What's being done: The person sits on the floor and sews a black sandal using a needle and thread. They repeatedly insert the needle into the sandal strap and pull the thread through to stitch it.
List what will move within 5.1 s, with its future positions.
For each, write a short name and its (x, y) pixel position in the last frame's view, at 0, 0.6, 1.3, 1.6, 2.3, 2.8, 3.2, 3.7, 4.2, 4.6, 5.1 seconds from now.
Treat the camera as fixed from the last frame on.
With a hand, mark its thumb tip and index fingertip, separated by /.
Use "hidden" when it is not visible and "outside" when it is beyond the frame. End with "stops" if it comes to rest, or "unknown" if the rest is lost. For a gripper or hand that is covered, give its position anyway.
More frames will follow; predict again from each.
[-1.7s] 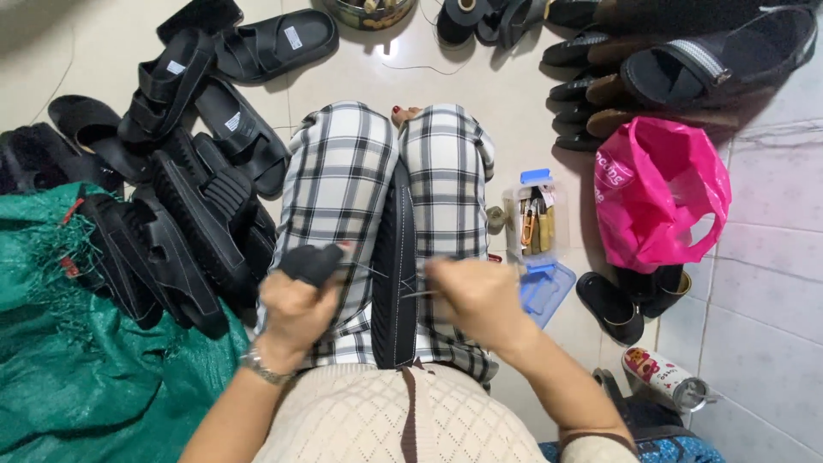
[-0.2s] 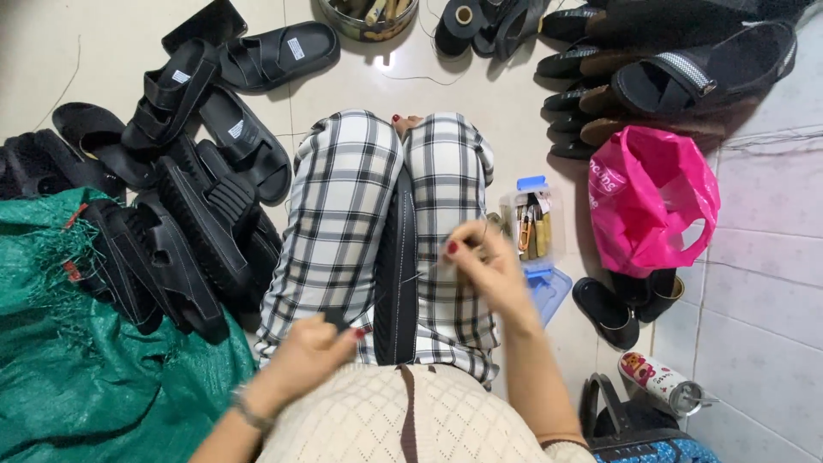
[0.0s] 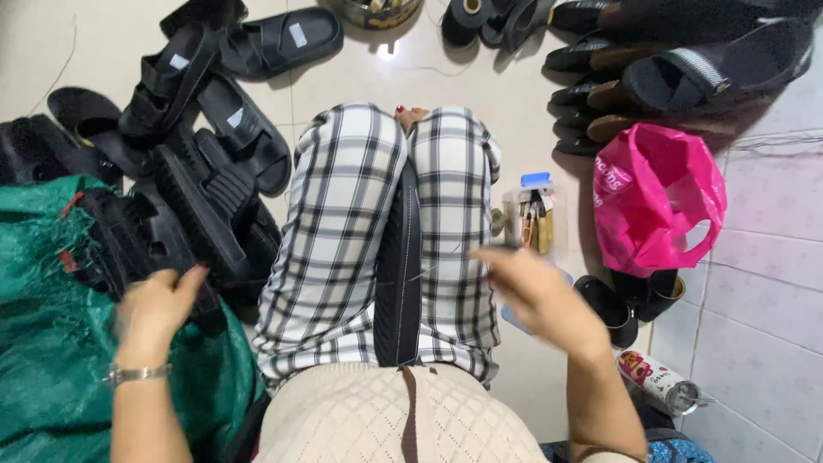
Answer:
wooden-handled sewing awl: (509, 244) (446, 277) (437, 286) (432, 286) (423, 290) (507, 315) (467, 305) (426, 307) (482, 278) (460, 273) (450, 255)
thin sewing thread: (418, 275) (386, 285) hidden hidden (384, 295) (423, 293) (402, 287) (401, 283) (404, 275) stops
left hand: (196, 291)/(172, 302) (381, 323)/(383, 217) (395, 330)/(397, 228) (394, 328)/(395, 229) (370, 305)/(375, 292) (400, 320)/(379, 275) (366, 284)/(370, 263) (369, 287)/(372, 270) (345, 271)/(324, 278) (376, 304)/(388, 259) (373, 312)/(342, 339)
right hand: (488, 279)/(473, 249) (441, 291)/(410, 264) (448, 301)/(421, 276) (431, 301)/(411, 278) (426, 302)/(424, 285) (500, 337)/(464, 291) (431, 330)/(436, 326) (442, 287)/(426, 277) (477, 285)/(471, 240) (436, 287)/(434, 289) (421, 250)/(425, 256)

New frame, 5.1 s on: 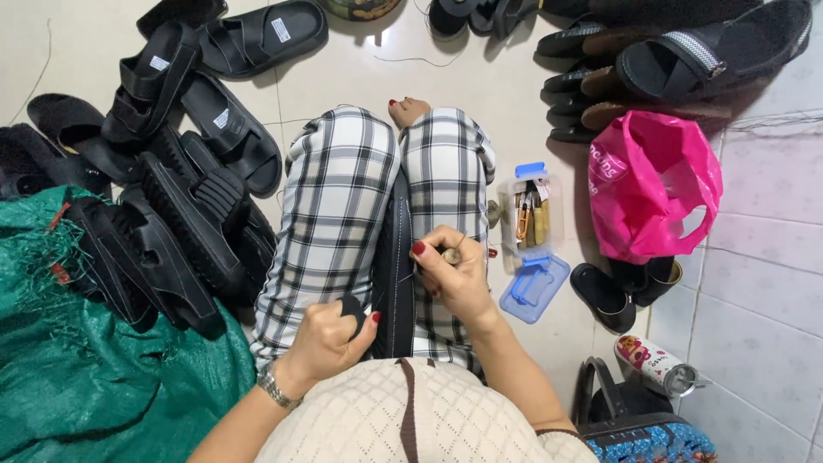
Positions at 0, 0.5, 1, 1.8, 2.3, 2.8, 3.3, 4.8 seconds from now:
wooden-handled sewing awl: (449, 257) (455, 279) (452, 273) (436, 276) (423, 273) (421, 284) (509, 312) (537, 253)
thin sewing thread: (406, 277) (386, 284) (389, 282) hidden hidden (384, 278) (435, 268) (406, 264)
left hand: (372, 316)/(342, 344) (207, 244)/(171, 210) (381, 323)/(380, 218) (395, 320)/(392, 220) (386, 310)/(383, 247) (374, 292)/(377, 279) (401, 315)/(374, 264) (305, 263)/(307, 237)
right hand: (419, 253)/(423, 259) (458, 294)/(432, 260) (451, 289)/(417, 263) (439, 296)/(410, 268) (423, 284)/(414, 269) (428, 290)/(423, 276) (495, 338)/(480, 283) (523, 264)/(521, 227)

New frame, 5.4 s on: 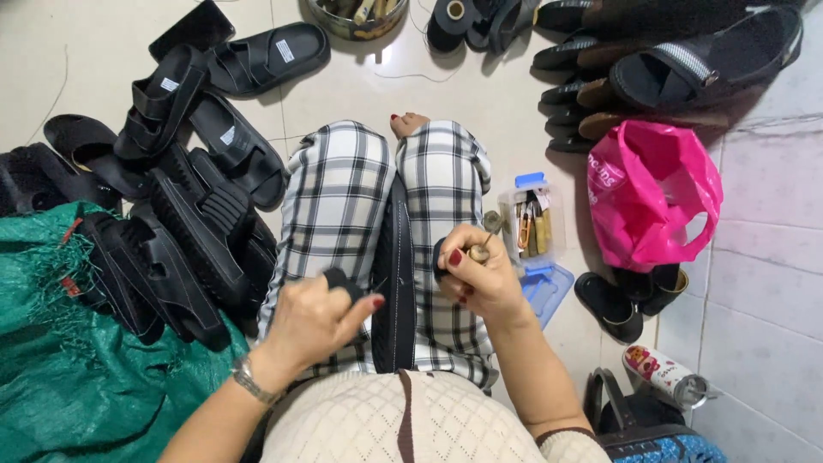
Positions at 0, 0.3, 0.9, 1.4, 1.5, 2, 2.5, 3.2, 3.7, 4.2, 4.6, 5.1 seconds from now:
black sandal with white stitching: (393, 275) (393, 275) (404, 210) (389, 255) (389, 255) (392, 256) (391, 255) (386, 247) (386, 253) stops
wooden-handled sewing awl: (476, 253) (466, 250) (412, 238) (576, 228) (579, 224) (448, 271) (448, 270) (430, 270) (422, 270) (419, 281) (410, 273) (417, 274)
thin sewing thread: (401, 282) (411, 271) (395, 273) (380, 275) (382, 276) (378, 277) (378, 277) (378, 277) (378, 277) (373, 281) (379, 269) (383, 269)
left hand: (377, 299)/(336, 318) (371, 319)/(345, 346) (411, 311)/(390, 277) (222, 273)/(214, 281) (174, 255)/(152, 261) (376, 315)/(383, 208) (381, 310)/(388, 211) (390, 293)/(387, 212) (385, 304)/(387, 212) (354, 293)/(345, 275) (366, 293)/(373, 278) (371, 293)/(372, 280)
right hand: (448, 257)/(450, 262) (435, 239)/(437, 243) (393, 225)/(420, 160) (556, 231)/(574, 193) (566, 239)/(569, 201) (444, 287)/(415, 260) (444, 286)/(415, 257) (438, 292)/(407, 257) (419, 278)/(409, 258) (417, 281)/(422, 275) (420, 283)/(418, 270) (427, 286)/(410, 265)

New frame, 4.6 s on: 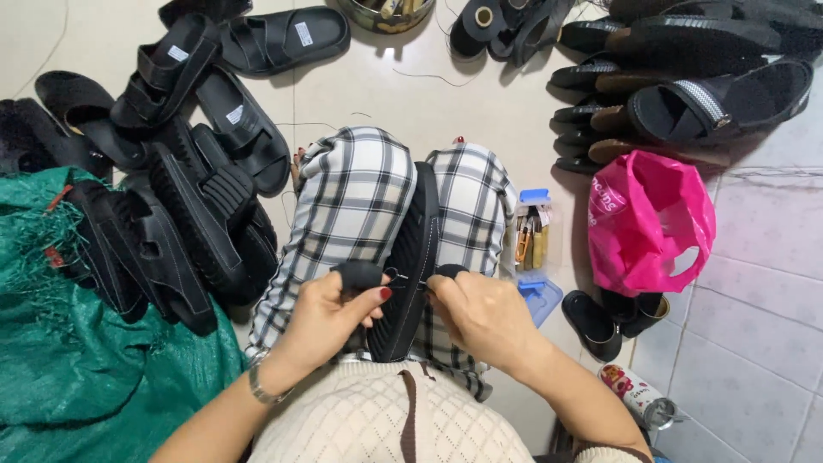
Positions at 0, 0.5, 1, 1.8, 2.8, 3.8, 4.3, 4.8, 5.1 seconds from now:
wooden-handled sewing awl: (428, 284) (435, 285) (514, 328) (474, 322) (662, 297) (478, 274) (471, 288) (469, 283) (464, 285)
thin sewing thread: (396, 277) (399, 276) (439, 292) (417, 275) (418, 272) (427, 277) (401, 280) stops
left hand: (381, 299)/(388, 285) (385, 299)/(387, 286) (376, 301)/(380, 282) (373, 282)/(382, 266) (228, 249)/(222, 235) (382, 317)/(350, 342) (343, 277)/(326, 183) (396, 309)/(409, 220) (408, 310)/(415, 223)
right hand: (437, 295)/(437, 282) (442, 298)/(429, 276) (506, 352)/(489, 306) (474, 311)/(476, 306) (633, 276)/(640, 245) (449, 263)/(451, 268) (463, 303)/(440, 272) (463, 296)/(435, 266) (466, 305)/(436, 266)

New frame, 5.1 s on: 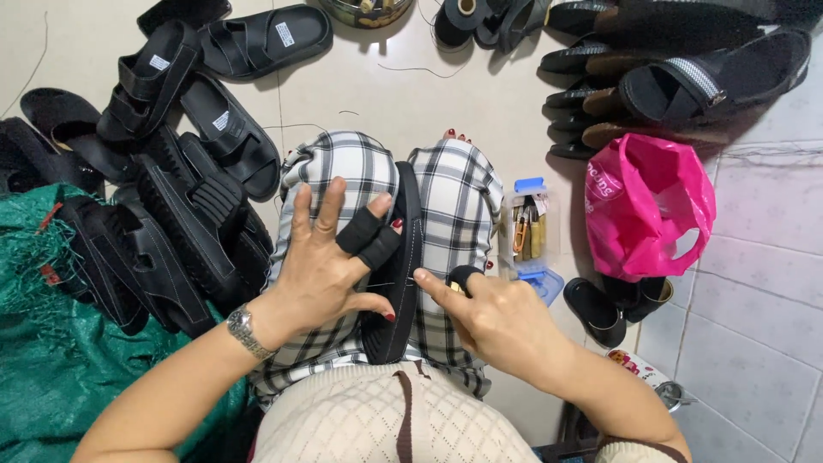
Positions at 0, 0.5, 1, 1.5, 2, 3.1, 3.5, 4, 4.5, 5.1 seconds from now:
wooden-handled sewing awl: (454, 287) (435, 280) (423, 286) (442, 298) (468, 310) (442, 308) (687, 290) (489, 276) (471, 260) (465, 279)
thin sewing thread: (387, 284) (387, 287) (386, 290) (389, 284) (393, 278) (400, 276) (403, 276) (413, 287) (422, 272) (393, 278)
left hand: (399, 314)/(402, 225) (398, 310)/(395, 223) (366, 320)/(378, 308) (412, 309)/(370, 306) (330, 279)/(335, 266) (350, 280)/(354, 266) (201, 244)/(189, 233) (364, 325)/(390, 307) (384, 313)/(348, 336) (332, 276)/(311, 187)
right hand: (457, 307)/(424, 269) (427, 295)/(414, 270) (424, 291)/(428, 290) (457, 314)/(425, 286) (457, 322)/(450, 286) (454, 284)/(437, 273) (654, 267)/(662, 240) (467, 287)/(465, 293) (442, 242)/(442, 249) (458, 295)/(433, 266)

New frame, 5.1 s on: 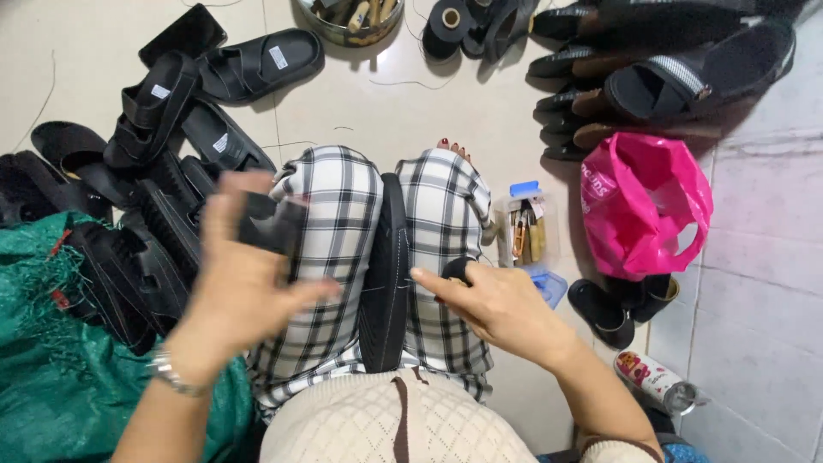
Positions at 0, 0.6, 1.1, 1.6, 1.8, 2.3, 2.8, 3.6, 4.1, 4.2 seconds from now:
wooden-handled sewing awl: (453, 284) (448, 279) (441, 284) (422, 278) (416, 281) (417, 293) (472, 323) (618, 303) (474, 310) (482, 295)
left hand: (324, 287)/(300, 203) (378, 310)/(379, 227) (390, 315)/(387, 229) (386, 313)/(381, 227) (353, 315)/(350, 304) (387, 323)/(370, 312) (329, 301)/(335, 277) (236, 283)/(241, 284) (354, 346)/(353, 350) (364, 349)/(386, 330)
right hand: (447, 300)/(420, 273) (440, 290)/(410, 267) (444, 305)/(411, 270) (414, 293)/(402, 268) (411, 287)/(419, 277) (428, 305)/(409, 287) (437, 329)/(435, 319) (594, 256)/(591, 252) (437, 316)/(434, 308) (451, 310)/(447, 312)

